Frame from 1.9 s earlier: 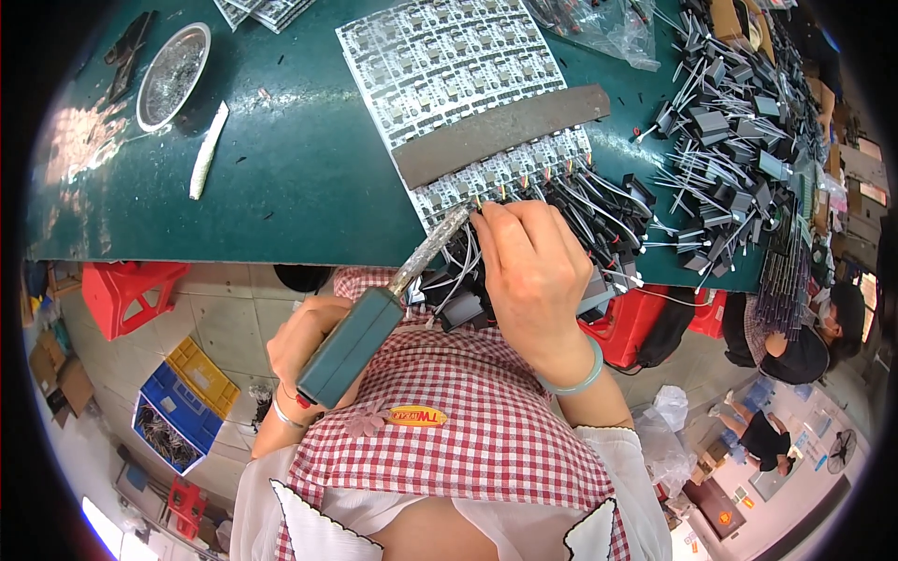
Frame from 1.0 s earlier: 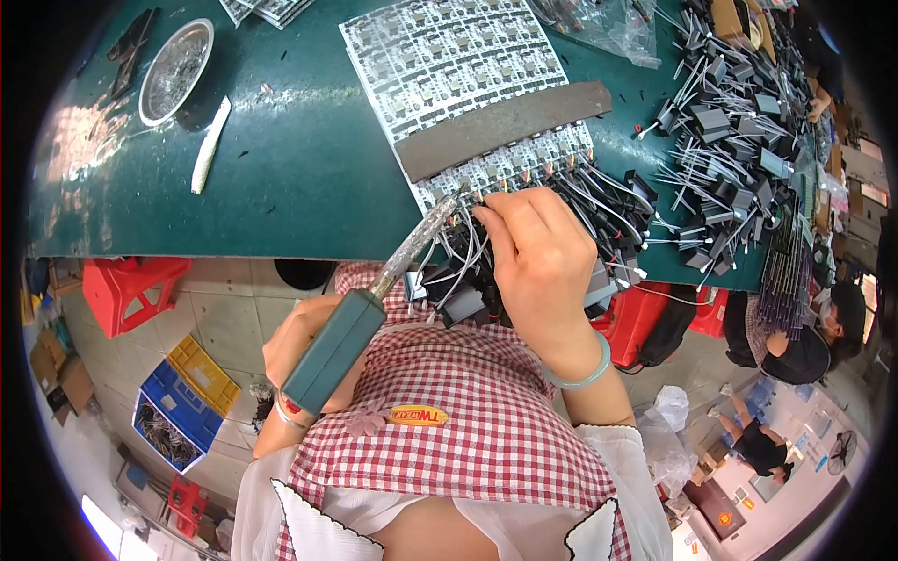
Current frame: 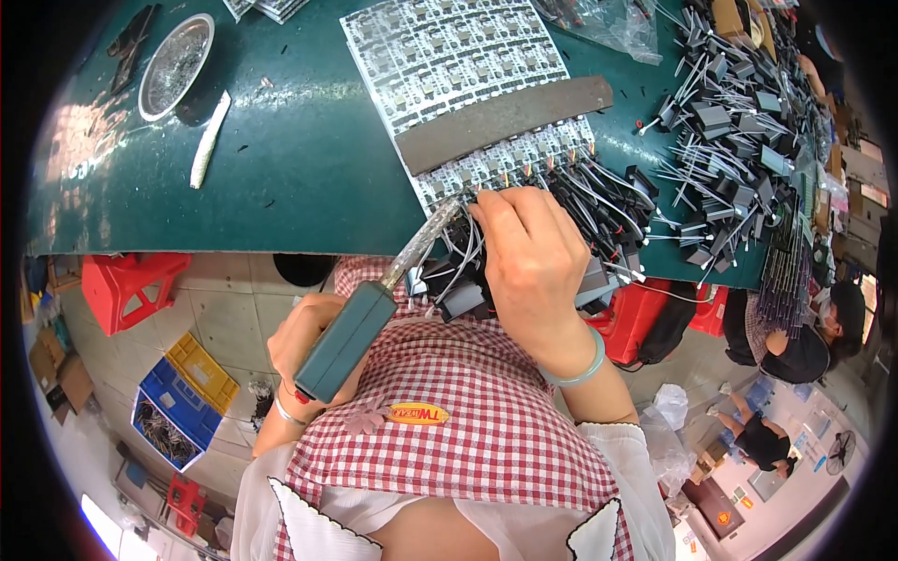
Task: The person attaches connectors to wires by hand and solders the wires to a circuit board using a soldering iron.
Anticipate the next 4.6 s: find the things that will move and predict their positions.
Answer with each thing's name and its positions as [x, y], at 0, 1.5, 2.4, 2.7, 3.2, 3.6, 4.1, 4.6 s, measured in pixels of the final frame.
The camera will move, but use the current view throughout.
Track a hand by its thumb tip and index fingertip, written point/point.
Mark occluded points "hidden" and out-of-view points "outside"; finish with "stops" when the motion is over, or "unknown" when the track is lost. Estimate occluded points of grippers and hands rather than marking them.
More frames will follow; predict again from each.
dark green soldering gun: [363, 317] [172, 235] [373, 130] [353, 157] [366, 174] [390, 183] [373, 184] [378, 192]
short black cable with red tip: hidden hidden [488, 263] [441, 281] [430, 269] [430, 278] [432, 273] [432, 266]
left hand: [361, 324]/[352, 309] [202, 242]/[180, 230] [430, 223]/[387, 144] [407, 243]/[364, 171] [405, 247]/[373, 184] [414, 260]/[391, 202] [405, 254]/[382, 198] [411, 261]/[385, 204]
right hand: [486, 219]/[485, 200] [625, 3]/outside [532, 289]/[518, 268] [463, 303]/[463, 243] [446, 276]/[440, 256] [449, 290]/[443, 281] [444, 282]/[443, 274] [442, 276]/[444, 265]

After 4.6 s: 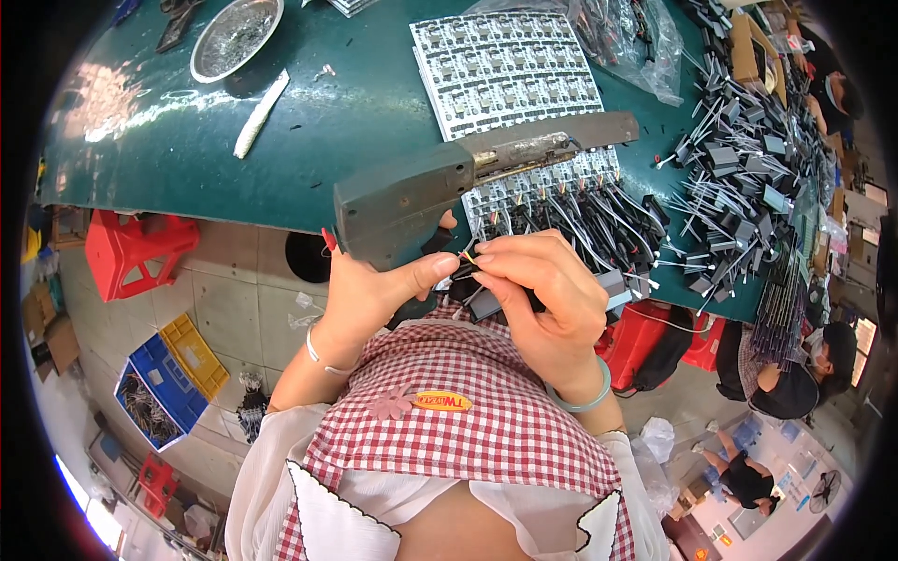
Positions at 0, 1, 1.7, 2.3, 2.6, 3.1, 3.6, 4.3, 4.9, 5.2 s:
dark green soldering gun: [429, 189] [376, 217] [365, 303] [380, 304] [381, 306] [376, 310] [374, 311] [370, 311] [386, 318] [363, 322]
short black cable with red tip: [473, 262] [497, 225] [496, 221] stops
left hand: [454, 255]/[432, 202] [399, 272]/[383, 228] [369, 323]/[362, 296] [376, 316]/[369, 299] [375, 315]/[367, 303] [373, 317]/[365, 302] [371, 320]/[363, 305] [371, 320]/[362, 299] [369, 325]/[363, 312] [362, 329]/[357, 308]
right hand: [480, 273]/[488, 261] [508, 234]/[508, 217] stops

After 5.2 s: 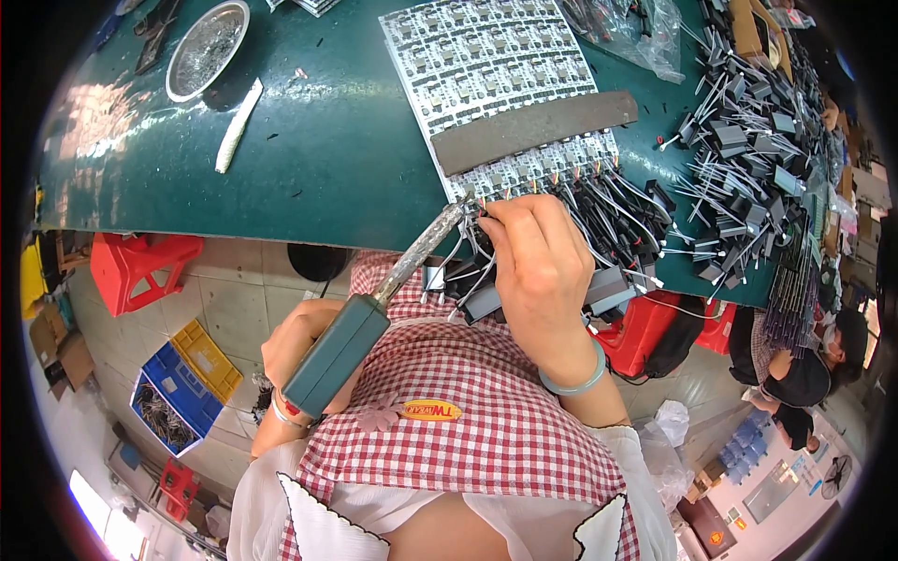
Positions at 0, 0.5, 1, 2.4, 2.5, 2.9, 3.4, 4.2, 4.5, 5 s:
dark green soldering gun: [355, 330] [356, 325] [359, 322] [332, 309] [324, 298] [301, 281] [300, 282] [292, 272] [287, 250] [315, 226]
small black box with white wires: [686, 129] [686, 129] [686, 129] [686, 129] [686, 129] [686, 129] [686, 129] [686, 129] [686, 129] [651, 146]
left hand: [355, 336]/[347, 316] [358, 337]/[347, 311] [361, 336]/[350, 311] [344, 327]/[335, 308] [344, 321]/[332, 300] [331, 306]/[318, 288] [323, 297]/[308, 273] [327, 282]/[303, 253] [337, 260]/[316, 222] [354, 241]/[338, 202]
right hand: [486, 226]/[496, 209] [489, 222]/[500, 208] [485, 221]/[495, 209] [489, 229]/[489, 212] [523, 254]/[517, 227] unknown

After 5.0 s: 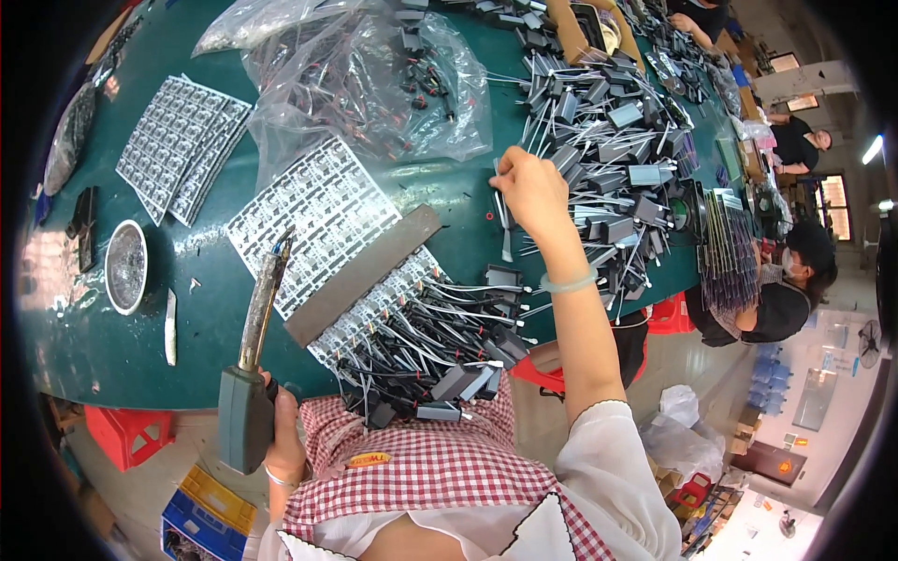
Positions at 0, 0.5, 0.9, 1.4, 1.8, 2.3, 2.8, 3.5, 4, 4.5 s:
dark green soldering gun: [247, 393] [263, 394] [322, 386] [340, 388] [332, 403] [339, 405] [351, 408] [363, 412] [316, 446] [334, 416]
small black box with white wires: [505, 210] [507, 218] [512, 246] [517, 284] [505, 280] stops
left hand: [278, 395]/[256, 372] [292, 396]/[269, 373] [336, 399]/[326, 379] [349, 402]/[339, 382] [344, 416]/[333, 395] [344, 417]/[337, 398] [347, 413]/[333, 405] [354, 419]/[338, 408] [340, 441]/[314, 427] [340, 425]/[329, 403]
right hand: [499, 177]/[511, 172] [504, 189]/[507, 184] [459, 287]/[454, 277] [449, 301]/[443, 288] [444, 313]/[433, 294] [440, 318]/[428, 295] [440, 319]/[427, 296] [438, 320]/[426, 297] [439, 319]/[425, 297] [429, 301]/[431, 298]

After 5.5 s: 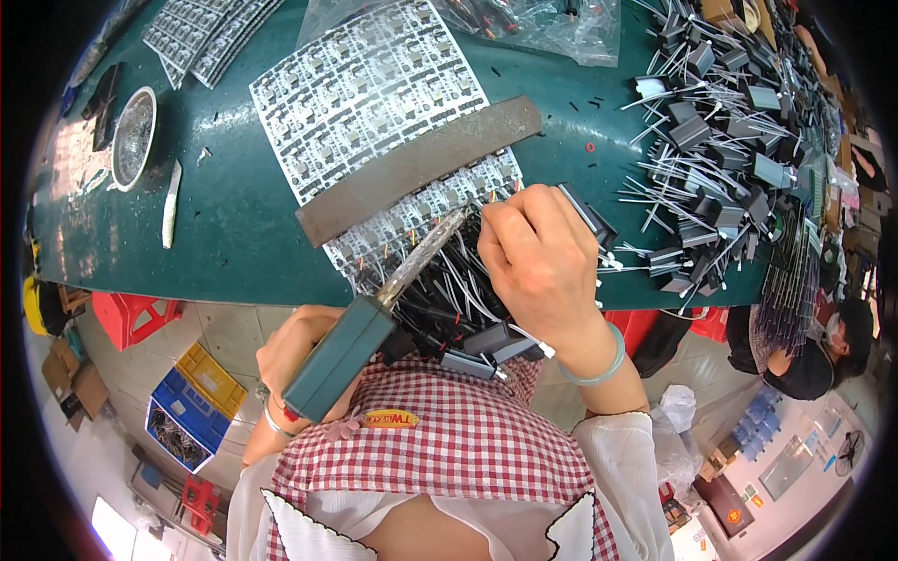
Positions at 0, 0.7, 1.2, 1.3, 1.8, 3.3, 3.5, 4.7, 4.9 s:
dark green soldering gun: [359, 331] [292, 322] [283, 315] [287, 316] [311, 336] [348, 331] stops
small black box with white wires: [592, 219] [559, 197] stops
small black box with white wires: [651, 87] [651, 87] [638, 108] [652, 136] hidden hidden hidden hidden hidden
left hand: [357, 339]/[346, 324] [312, 337]/[301, 315] [301, 330]/[288, 308] [303, 327]/[291, 304] [324, 342]/[310, 316] [341, 342]/[329, 331] [335, 343]/[327, 333] [336, 342]/[326, 325] [337, 341]/[328, 324]
right hand: [494, 226]/[502, 229] [560, 266]/[551, 242] [649, 102]/[645, 92] [678, 112]/[674, 90] [488, 254]/[479, 238] [482, 250]/[478, 237] [484, 249]/[480, 237] stops

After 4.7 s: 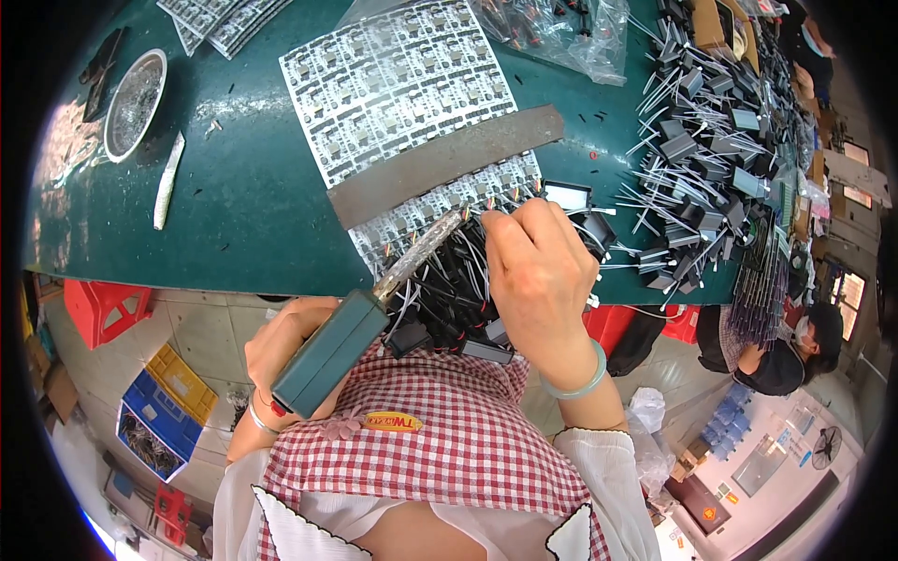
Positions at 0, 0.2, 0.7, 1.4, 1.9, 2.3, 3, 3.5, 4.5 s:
dark green soldering gun: [351, 325] [353, 324] [362, 320] [347, 324] [352, 322] [360, 319] [366, 322] [347, 325] [315, 298]
left hand: [345, 335]/[337, 316] [345, 334]/[337, 315] [350, 330]/[343, 319] [346, 335]/[336, 308] [350, 333]/[339, 310] [352, 326]/[346, 315] [357, 335]/[346, 322] [346, 335]/[336, 315] [330, 315]/[321, 291]
right hand: [499, 239]/[496, 227] [498, 237]/[495, 226] [497, 236]/[493, 224] [497, 236]/[496, 226] [495, 221]/[506, 236] [497, 225]/[496, 225] unknown

